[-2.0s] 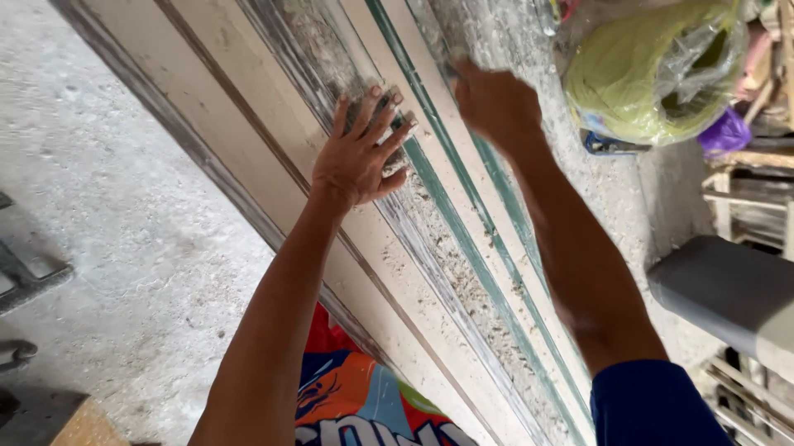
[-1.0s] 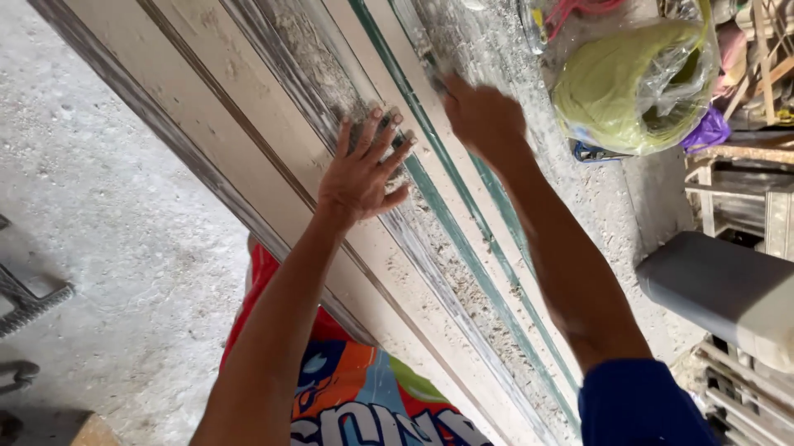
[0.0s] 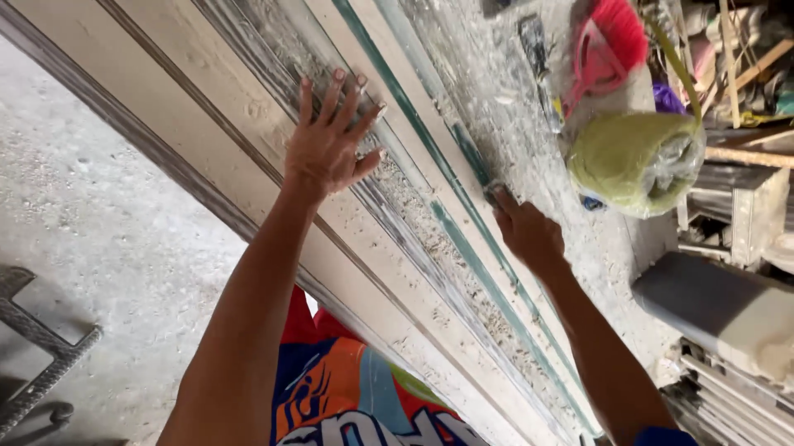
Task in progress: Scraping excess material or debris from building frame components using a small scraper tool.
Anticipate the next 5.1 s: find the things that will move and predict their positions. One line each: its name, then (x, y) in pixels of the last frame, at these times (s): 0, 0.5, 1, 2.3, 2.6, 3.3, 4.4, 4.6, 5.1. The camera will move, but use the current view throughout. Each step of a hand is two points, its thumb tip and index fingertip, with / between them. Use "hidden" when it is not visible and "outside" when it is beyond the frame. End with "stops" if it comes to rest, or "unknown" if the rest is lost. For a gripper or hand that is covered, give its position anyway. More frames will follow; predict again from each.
small metal scraper: (495, 196) (484, 174) (490, 170) (453, 104) (446, 111) (464, 135) (406, 26) (437, 78) (448, 93)
left hand: (379, 148)/(377, 99) (376, 149)/(372, 102) (378, 151)/(374, 106) (386, 151)/(384, 104) (386, 151)/(383, 105) (390, 153)/(386, 105) stops
right hand: (492, 205)/(493, 184) (481, 185)/(479, 161) (486, 181)/(485, 154) (460, 127)/(458, 103) (453, 132)/(454, 111) (459, 141)/(459, 112) (415, 56)/(414, 28) (438, 90)/(438, 65) (448, 97)/(446, 71)

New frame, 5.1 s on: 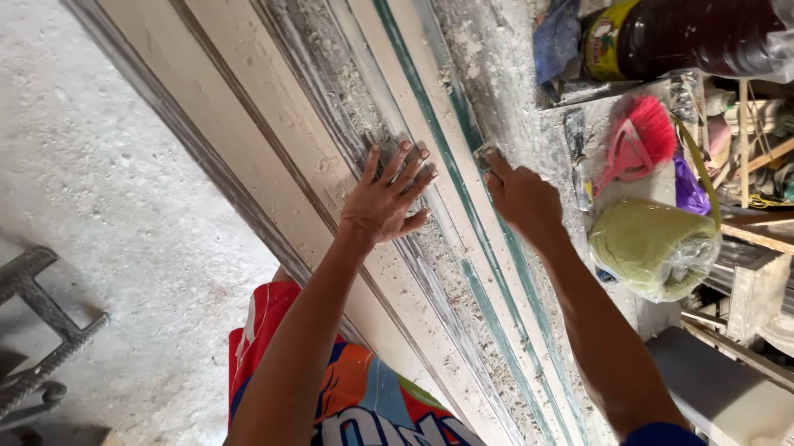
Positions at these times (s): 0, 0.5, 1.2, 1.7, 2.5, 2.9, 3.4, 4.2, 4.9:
small metal scraper: (486, 157) (504, 181) (558, 305) (566, 306) (514, 206) (492, 133) (490, 135) (465, 52) (496, 158)
left hand: (427, 209)/(431, 164) (428, 208)/(432, 162) (432, 206)/(436, 166) (436, 210)/(438, 169) (436, 210)/(439, 171) (442, 214)/(447, 173) stops
right hand: (487, 163)/(487, 137) (505, 172)/(499, 159) (560, 302)/(559, 311) (562, 323)/(570, 303) (513, 226)/(515, 202) (493, 154)/(494, 131) (489, 150)/(489, 126) (469, 79)/(469, 58) (495, 161)/(492, 137)

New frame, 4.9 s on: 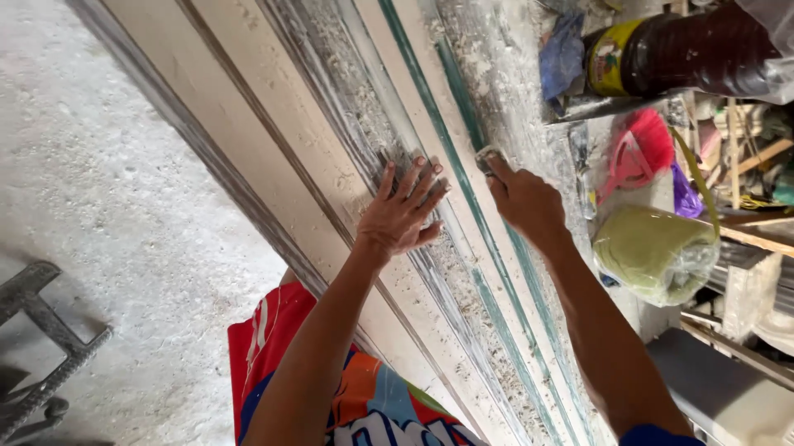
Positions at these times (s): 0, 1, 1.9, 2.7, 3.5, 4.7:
small metal scraper: (488, 161) (488, 155) (460, 75) (436, 11) (459, 48) outside
right hand: (487, 164)/(484, 140) (488, 170)/(488, 145) (467, 100)/(464, 77) (447, 39)/(446, 23) (460, 62)/(458, 42) outside/(441, 5)

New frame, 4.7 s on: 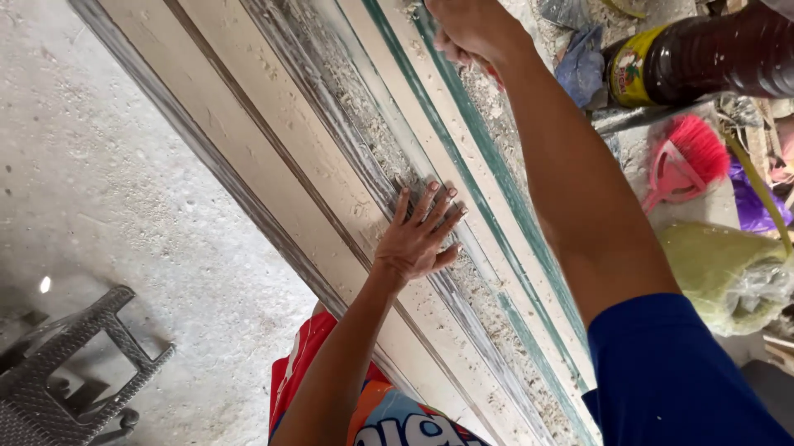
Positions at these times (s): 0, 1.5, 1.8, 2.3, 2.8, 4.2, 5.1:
small metal scraper: (428, 17) (560, 332) (567, 353) (550, 323) (530, 287) (541, 358) (529, 343)
left hand: (459, 243)/(463, 199) (451, 248)/(452, 221) (454, 253)/(449, 224) (457, 253)/(454, 224) (460, 258)/(457, 224) (467, 257)/(465, 223) (468, 255)/(467, 224)
right hand: (436, 3)/(438, 36) (557, 350)/(561, 330) (565, 368)/(564, 345) (548, 343)/(547, 319) (532, 309)/(530, 283) (538, 369)/(536, 345) (526, 357)/(524, 332)

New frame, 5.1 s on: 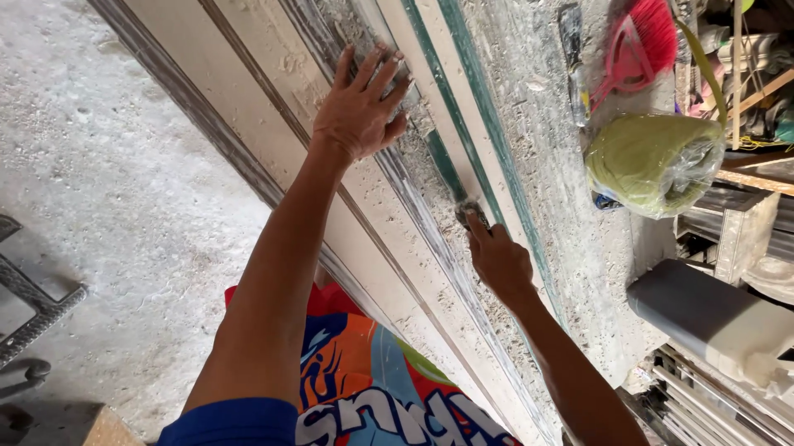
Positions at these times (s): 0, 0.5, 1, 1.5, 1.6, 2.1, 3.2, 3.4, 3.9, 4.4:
small metal scraper: (468, 214) (458, 180) (459, 180) (456, 155) (426, 107) (415, 89) (435, 123) (403, 46) (386, 3) (383, 13)
left hand: (403, 112)/(403, 75) (405, 110)/(402, 74) (400, 104)/(401, 57) (374, 27)/outside outside outside outside outside outside outside
right hand: (464, 229)/(464, 204) (448, 186)/(446, 157) (455, 197)/(455, 168) (451, 174)/(449, 147) (434, 138)/(429, 110) (422, 121)/(422, 92) (432, 136)/(427, 108) (408, 83)/(407, 59) (393, 40)/(390, 12) (389, 40)/(388, 13)

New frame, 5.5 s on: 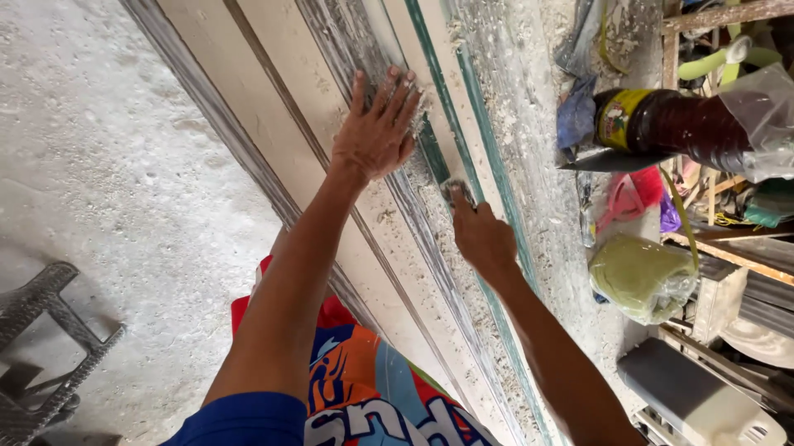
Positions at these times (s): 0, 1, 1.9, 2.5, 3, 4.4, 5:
small metal scraper: (454, 192) (436, 146) (500, 171) (481, 72) (473, 43) outside outside
left hand: (414, 130)/(419, 85) (406, 113)/(396, 71) (427, 121)/(416, 76) (430, 123)/(421, 81) (432, 123)/(425, 79) stops
right hand: (456, 203)/(455, 178) (433, 153)/(430, 129) (499, 191)/(502, 170) (482, 89)/(483, 70) (479, 81)/(481, 52) outside outside

